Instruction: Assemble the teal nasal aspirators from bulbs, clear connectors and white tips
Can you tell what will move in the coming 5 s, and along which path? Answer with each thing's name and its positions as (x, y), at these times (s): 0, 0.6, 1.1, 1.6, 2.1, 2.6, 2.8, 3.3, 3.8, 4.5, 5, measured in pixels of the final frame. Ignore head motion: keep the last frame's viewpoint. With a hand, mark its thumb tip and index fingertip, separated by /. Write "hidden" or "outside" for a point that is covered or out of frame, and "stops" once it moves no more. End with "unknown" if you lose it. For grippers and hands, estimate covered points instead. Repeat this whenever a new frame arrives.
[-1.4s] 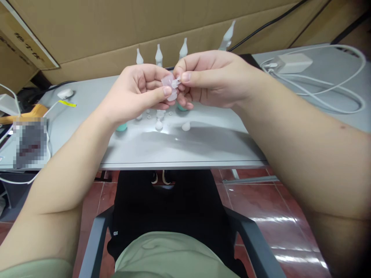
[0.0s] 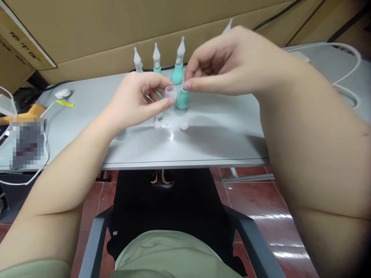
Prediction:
clear plastic connector: (170, 96) (177, 98) (184, 112) (188, 112) stops
white aspirator tip: (184, 125) (184, 125) (184, 125) (184, 125) (188, 124) (181, 80) (181, 73) (181, 86) (180, 82) (184, 91) (181, 86)
left hand: (180, 101)/(171, 96) (185, 107)/(177, 68) (195, 95)/(174, 88) (180, 98)/(173, 94) (178, 96)/(172, 93) (186, 93)/(180, 81) (199, 83)/(178, 84) (194, 94)/(175, 97) (201, 89)/(174, 98) (187, 99)/(176, 108) (189, 92)/(171, 102)
right hand: (179, 87)/(188, 88) (175, 98)/(174, 93) (190, 109)/(181, 108) (187, 104)/(178, 102) (193, 120)/(190, 123) (185, 83)/(202, 76) (182, 85)/(198, 76) (177, 81)/(181, 80) (177, 84)/(186, 84) (178, 96)/(185, 90) (171, 95)/(181, 83)

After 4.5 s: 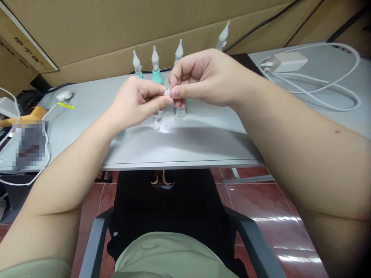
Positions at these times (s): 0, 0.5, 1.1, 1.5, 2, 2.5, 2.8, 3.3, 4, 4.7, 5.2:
white aspirator tip: (168, 93) (164, 88) (163, 85) (164, 88) (162, 82) (164, 87) (166, 89) (165, 87) (165, 87) (174, 117) (179, 125)
left hand: (176, 101)/(167, 109) (177, 94)/(162, 104) (172, 88)/(160, 101) (178, 90)/(164, 103) (170, 85)/(158, 100) (184, 87)/(161, 104) (183, 93)/(160, 106) (179, 89)/(164, 100) (172, 91)/(167, 98) (166, 118)/(170, 121) (170, 120)/(179, 126)
right hand: (167, 98)/(173, 92) (159, 97)/(169, 86) (156, 91)/(166, 84) (159, 92)/(168, 87) (156, 87)/(164, 82) (160, 91)/(166, 86) (161, 97)/(169, 89) (161, 98)/(172, 83) (174, 89)/(171, 85) (174, 113)/(182, 112) (195, 118)/(192, 125)

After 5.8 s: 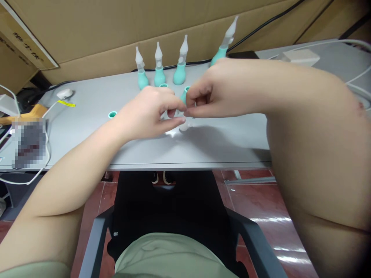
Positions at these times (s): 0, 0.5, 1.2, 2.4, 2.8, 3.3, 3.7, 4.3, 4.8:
teal bulb: (113, 116) (113, 116) (113, 116) (114, 100) (115, 102) (119, 104) (120, 107) (120, 108) (121, 119)
left hand: (176, 117)/(181, 118) (154, 71)/(149, 72) (122, 100)/(118, 91) (122, 110)/(118, 100) (125, 113)/(122, 103) (127, 113)/(126, 110) (127, 117)/(124, 113) (127, 115)/(125, 112) (126, 128)/(128, 121)
right hand: (192, 110)/(203, 113) (188, 93)/(199, 96) (176, 92)/(188, 97) (142, 106)/(133, 102) (140, 111)/(140, 116) (143, 115)/(137, 114) (144, 116)/(137, 115) (136, 116)/(135, 115) (140, 102)/(141, 107)

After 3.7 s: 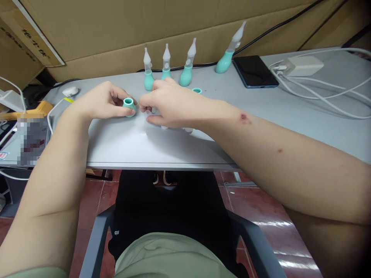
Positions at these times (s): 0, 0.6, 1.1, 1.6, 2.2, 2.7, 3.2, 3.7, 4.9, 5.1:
teal bulb: (129, 107) (129, 107) (130, 119) stops
white aspirator tip: (146, 106) (146, 106) (146, 106) (147, 107) (138, 93) (137, 91) (140, 93) (141, 91) (142, 78) (142, 78)
left hand: (135, 117)/(132, 112) (135, 115)/(132, 112) (135, 128)/(135, 121) unknown
right hand: (152, 116)/(145, 115) (145, 116)/(143, 115) (149, 102)/(148, 107) (154, 101)/(149, 109) (143, 88)/(137, 92) (155, 111)/(155, 117) (158, 111)/(156, 115) (152, 94)/(150, 102) (129, 68)/(146, 69) (129, 69)/(148, 67)

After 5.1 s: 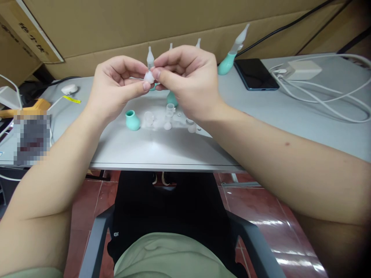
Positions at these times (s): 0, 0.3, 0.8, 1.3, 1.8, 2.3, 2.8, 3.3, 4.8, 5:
white aspirator tip: (149, 77) (148, 80) (148, 81) (149, 88) (149, 93) (148, 89) (149, 93) (129, 75) hidden hidden
clear plastic connector: (149, 119) (149, 119) (149, 119) (149, 119) (149, 119) (149, 119) (149, 119) (149, 119) (149, 116) (146, 107)
left hand: (147, 97)/(144, 75) (146, 99)/(140, 77) (144, 103)/(142, 80) (147, 107)/(141, 85) (147, 114)/(139, 92) (146, 108)/(143, 89) (154, 106)/(145, 90) (168, 106)/(164, 83) (146, 118)/(145, 116) (148, 109)/(143, 107)
right hand: (140, 67)/(157, 66) (138, 72)/(155, 77) (141, 79)/(154, 78) (144, 90)/(156, 83) (143, 93)/(160, 89) (143, 96)/(157, 86) (145, 103)/(156, 87) (151, 91)/(149, 94) (163, 113)/(160, 122) (165, 114)/(164, 121)

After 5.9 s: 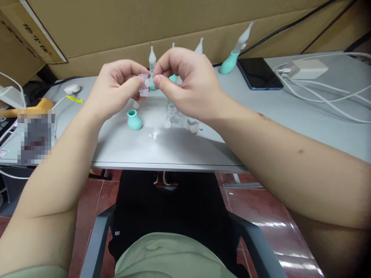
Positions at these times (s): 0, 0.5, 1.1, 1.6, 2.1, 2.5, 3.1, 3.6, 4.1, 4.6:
clear plastic connector: (144, 85) (145, 84) (146, 86) (147, 89) (147, 89) (147, 89) (148, 93) (147, 89) stops
left hand: (153, 88)/(149, 80) (158, 88)/(150, 85) (152, 78)/(151, 81) (151, 80)/(151, 84) (153, 79)/(154, 84) (154, 81)/(153, 83) (160, 89)/(157, 72) (155, 80)/(154, 69) (157, 87)/(151, 77) (150, 93)/(149, 81)
right hand: (154, 77)/(156, 81) (144, 85)/(156, 83) (138, 86)/(155, 83) (144, 91)/(156, 88) (147, 90)/(157, 87) (146, 102)/(156, 81) (146, 102)/(148, 85) (138, 99)/(144, 87) (141, 99)/(149, 96) (146, 94)/(143, 93)

